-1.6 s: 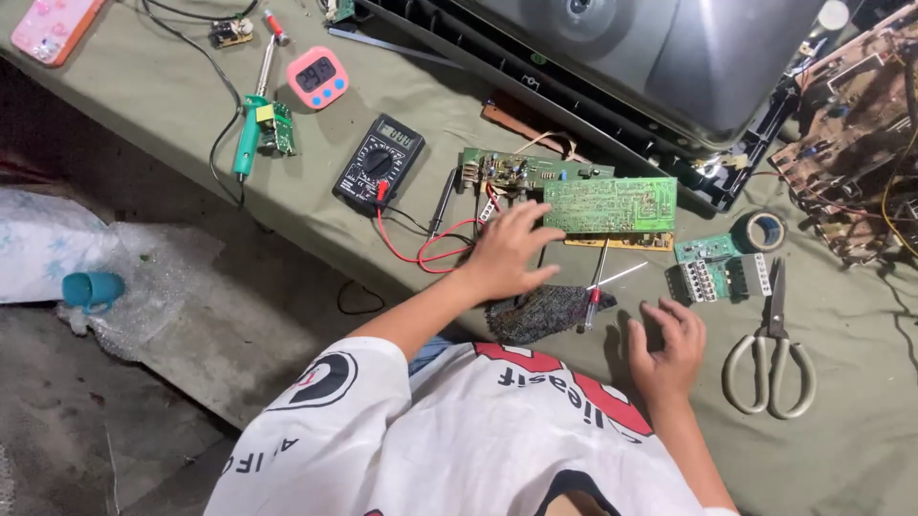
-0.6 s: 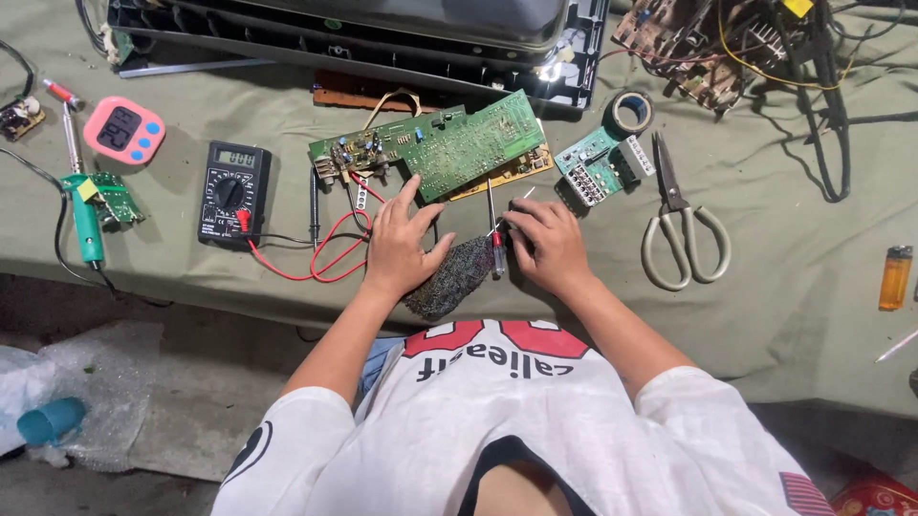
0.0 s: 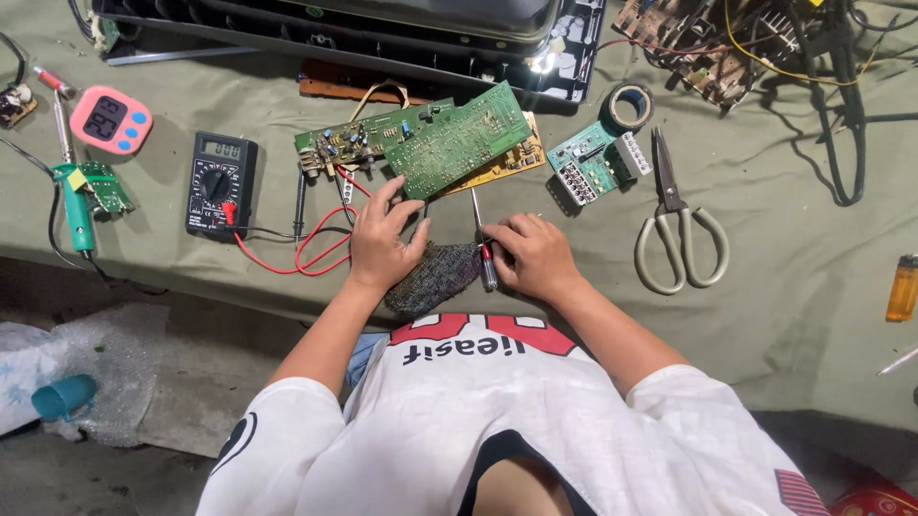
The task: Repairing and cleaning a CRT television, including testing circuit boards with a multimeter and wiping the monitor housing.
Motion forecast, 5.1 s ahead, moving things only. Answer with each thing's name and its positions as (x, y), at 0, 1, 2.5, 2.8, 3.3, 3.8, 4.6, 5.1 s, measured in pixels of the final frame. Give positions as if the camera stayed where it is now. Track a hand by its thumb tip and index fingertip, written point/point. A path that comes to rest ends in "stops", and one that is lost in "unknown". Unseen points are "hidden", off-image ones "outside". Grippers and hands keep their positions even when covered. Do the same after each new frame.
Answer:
dark grey cloth: (436, 278) (447, 277) (455, 267) (442, 250) (396, 227) (391, 223) (484, 254) (474, 266)
orange and black screwdriver: hidden hidden (477, 246) (441, 242) (380, 235) (377, 227) (462, 242) (459, 246)
small red and clear screwdriver: (485, 251) (511, 250) (514, 242) (500, 212) (505, 209) (507, 206) (520, 200) (520, 214)
left hand: (427, 219)/(419, 205) (450, 267)/(432, 243) (453, 293)/(444, 250) (431, 272)/(426, 248) (389, 254)/(376, 254) (388, 251)/(372, 253) (453, 280)/(459, 282) (433, 286)/(428, 286)
right hand: (498, 246)/(486, 231) (492, 246)/(501, 239) (501, 244)/(495, 217) (485, 207)/(477, 185) (490, 205)/(482, 188) (490, 205)/(481, 184) (486, 207)/(505, 173) (493, 208)/(492, 203)

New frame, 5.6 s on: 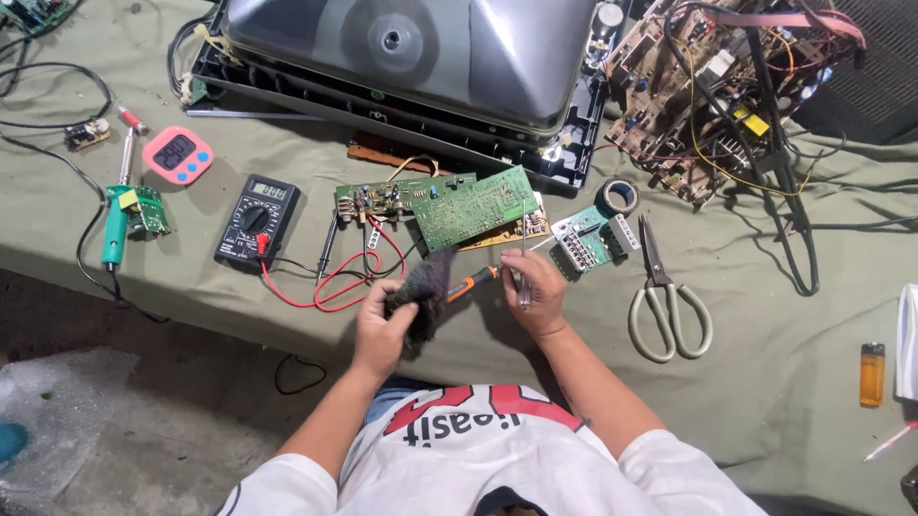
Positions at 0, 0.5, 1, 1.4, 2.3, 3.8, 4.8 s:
dark grey cloth: (423, 291) (360, 201) (377, 198) stops
orange and black screwdriver: (480, 278) (481, 272) (454, 290) (435, 301) (427, 276) (402, 213) (402, 213)
small red and clear screwdriver: (524, 274) (529, 273) (503, 275) (519, 252) (508, 253) (515, 265) (529, 252)
left hand: (420, 309)/(410, 299) (399, 261)/(367, 233) (494, 308)/(470, 261) (462, 285)/(466, 271) (449, 259)/(446, 252) (375, 201)/(423, 177) (382, 200)/(428, 181)
right hand: (504, 265)/(501, 262) (508, 259)/(508, 259) (475, 264)/(476, 261) (511, 258)/(501, 237) (496, 241)/(486, 241) (503, 244)/(487, 253) (534, 231)/(510, 244)

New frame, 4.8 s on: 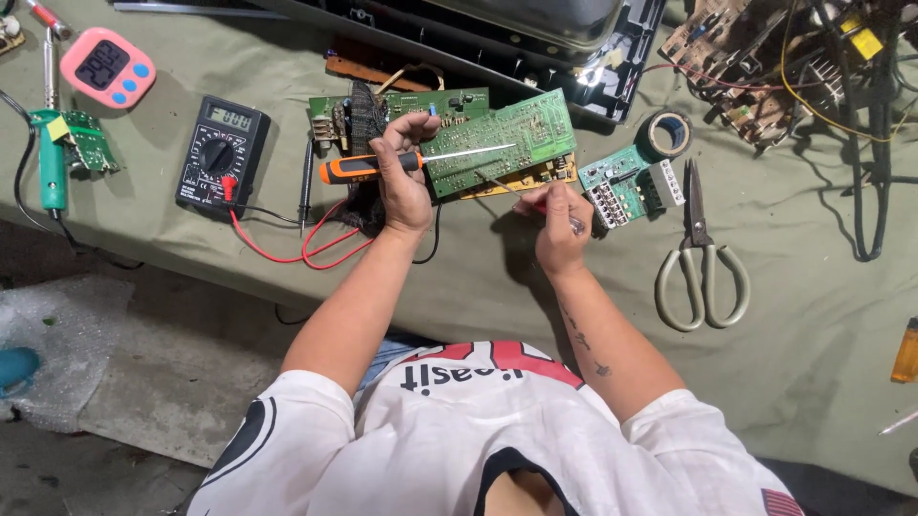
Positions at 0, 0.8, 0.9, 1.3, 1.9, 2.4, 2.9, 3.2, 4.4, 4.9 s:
orange and black screwdriver: (393, 163) (394, 162) (394, 161) (394, 166) (332, 195) (377, 176) (355, 171) stops
left hand: (367, 145)/(426, 118) (370, 143)/(428, 119) (370, 141)/(428, 117) (373, 146)/(427, 121) (351, 146)/(335, 120) (372, 186)/(373, 132) (470, 223)/(455, 154) (467, 203)/(440, 141) (473, 181)/(451, 130) (473, 183)/(452, 136)
right hand: (557, 186)/(525, 199) (575, 178)/(536, 196) (570, 180)/(533, 199) (577, 177)/(539, 196) (573, 177)/(536, 196) (573, 178)/(534, 197) (575, 178)/(537, 197) (571, 175)/(532, 194) (552, 186)/(523, 198) (560, 185)/(529, 192)

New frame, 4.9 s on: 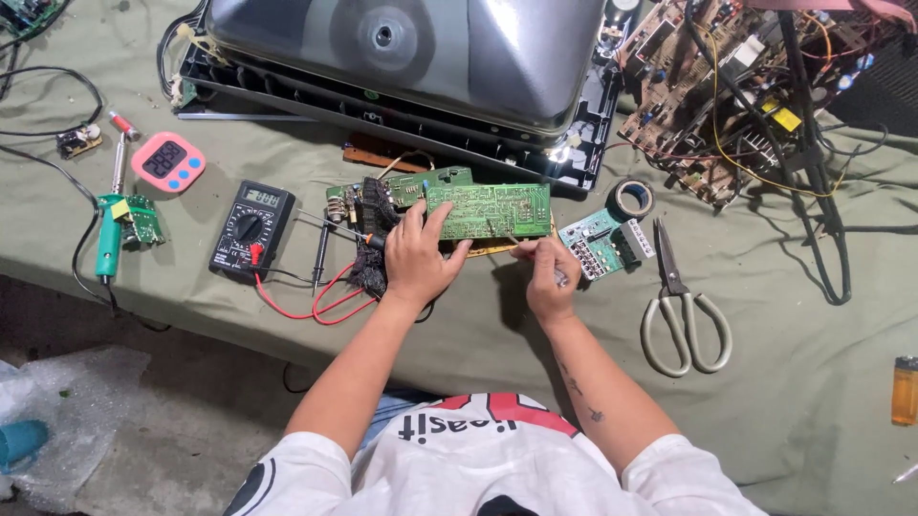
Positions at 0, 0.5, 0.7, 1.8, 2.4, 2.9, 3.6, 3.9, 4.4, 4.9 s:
small red and clear screwdriver: (536, 257) (531, 267) (523, 262) (517, 275) (512, 273) (531, 261) (536, 260) (536, 262) stops
left hand: (468, 243)/(448, 205) (470, 244)/(449, 206) (469, 242)/(447, 206) (465, 250)/(461, 217) stops
right hand: (541, 241)/(516, 249) (527, 248)/(507, 256) (525, 251)/(506, 253) (500, 264)/(500, 265) (495, 261)/(484, 264) (521, 245)/(501, 252) stops

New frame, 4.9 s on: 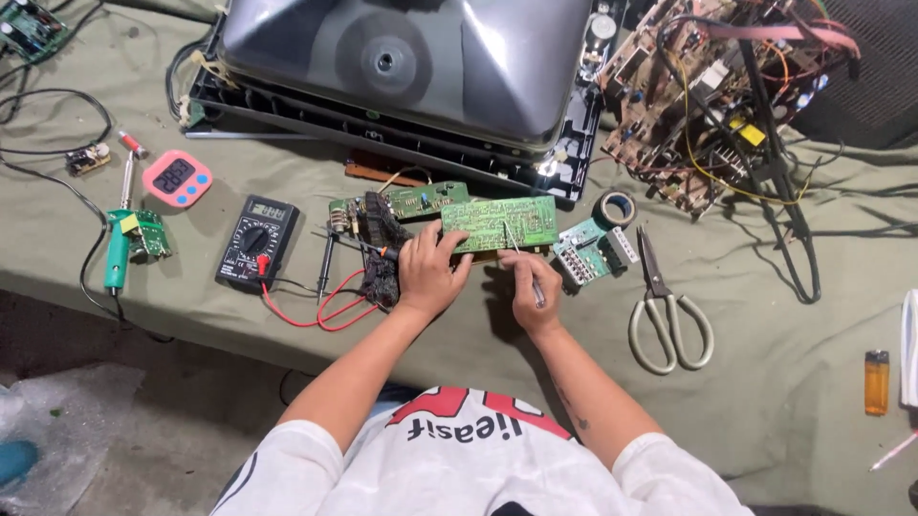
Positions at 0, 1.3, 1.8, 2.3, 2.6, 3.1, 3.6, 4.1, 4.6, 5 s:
small red and clear screwdriver: (528, 272) (535, 271) (536, 266) (535, 265) (535, 269) (535, 272) (534, 273) (540, 272) (541, 276) (510, 306)
black multimeter probe: (326, 264) (326, 264) (326, 264) (326, 264) (326, 264) (333, 241) (311, 285) (460, 280) (461, 325) (466, 330)
left hand: (469, 258)/(463, 236) (474, 257)/(462, 235) (476, 259)/(465, 234) (422, 278)/(414, 248) (393, 275)/(394, 255) (338, 260)/(325, 249) (311, 274)/(332, 253) (464, 276)/(472, 246) (456, 312)/(457, 290) (373, 282)/(367, 267)
right hand: (522, 256)/(503, 263) (531, 254)/(510, 258) (527, 251)/(508, 258) (527, 250)/(509, 258) (528, 254)/(511, 259) (524, 255)/(508, 260) (522, 256)/(506, 259) (534, 257)/(516, 257) (521, 262)/(517, 257) (527, 303)/(513, 293)

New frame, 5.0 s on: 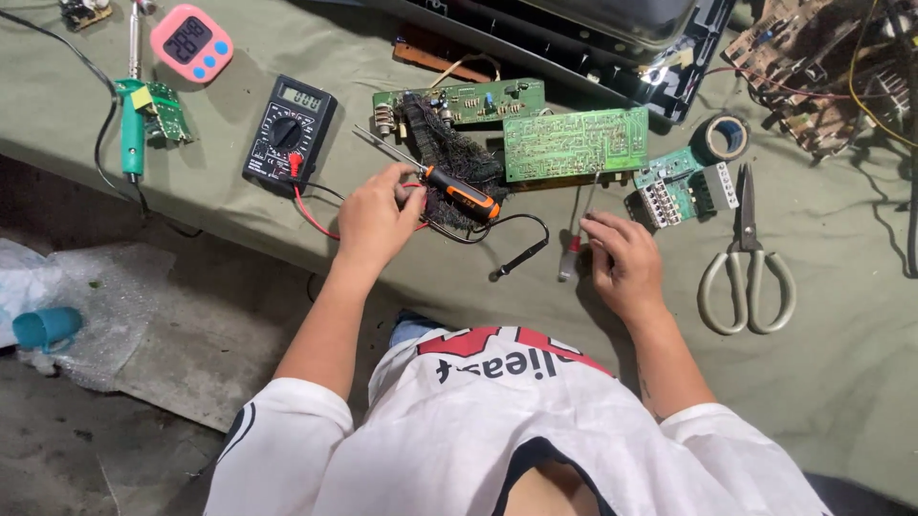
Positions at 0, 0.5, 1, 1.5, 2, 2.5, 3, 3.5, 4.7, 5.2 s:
small red and clear screwdriver: (577, 238) (570, 256) stops
black multimeter probe: (521, 258) (522, 247) (558, 256) (609, 220) (595, 182) (596, 177) (598, 179) (597, 179) (506, 260) (493, 237)
red multimeter lead: (323, 226) (323, 226) (323, 226) (323, 226) (323, 226) (323, 226) (415, 271) (428, 296) hidden hidden
left hand: (421, 192)/(414, 174) (397, 198)/(378, 173) (448, 225)/(437, 193) (450, 225)/(442, 184) (460, 190)/(452, 146) (429, 191)/(410, 189) (438, 196)/(423, 190) (437, 220)/(430, 215) (437, 163)/(460, 128) (367, 144)/(396, 118)
right hand: (595, 237)/(582, 223) (521, 248)/(533, 222) (538, 250)/(535, 241) (586, 228)/(591, 222) (579, 188)/(580, 177) (583, 185)/(579, 166) (584, 184)/(580, 167) (585, 183)/(579, 167) (463, 261)/(474, 233) (459, 235)/(461, 229)

